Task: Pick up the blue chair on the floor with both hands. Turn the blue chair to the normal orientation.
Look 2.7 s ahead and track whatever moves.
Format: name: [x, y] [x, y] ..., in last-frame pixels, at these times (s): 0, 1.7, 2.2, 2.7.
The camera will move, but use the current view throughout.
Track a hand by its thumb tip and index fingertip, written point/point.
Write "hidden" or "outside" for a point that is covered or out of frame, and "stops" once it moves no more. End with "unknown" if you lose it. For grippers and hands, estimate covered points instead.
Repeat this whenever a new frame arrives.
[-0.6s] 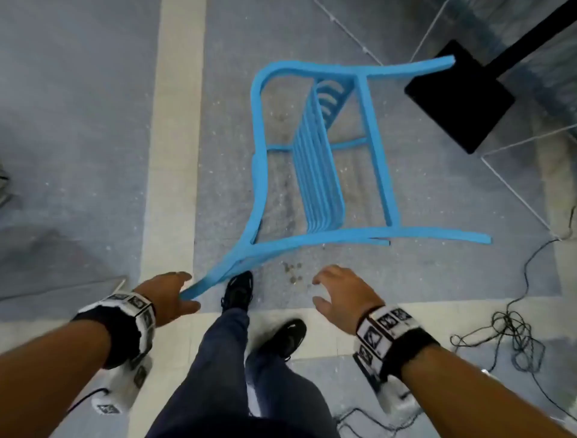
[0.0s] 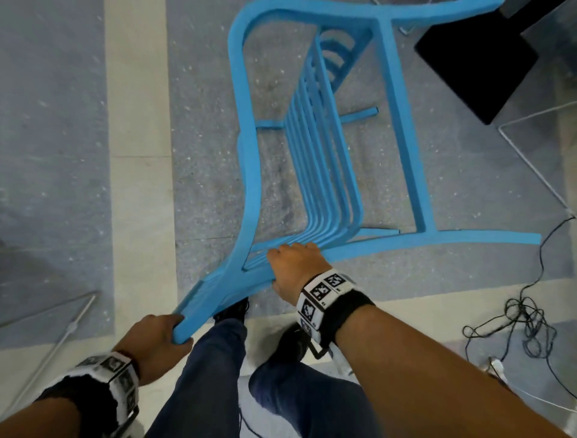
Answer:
blue slatted chair: [316, 163] outside outside outside
left hand: [192, 340]/[186, 338] outside outside outside
right hand: [277, 275]/[274, 260] outside outside outside

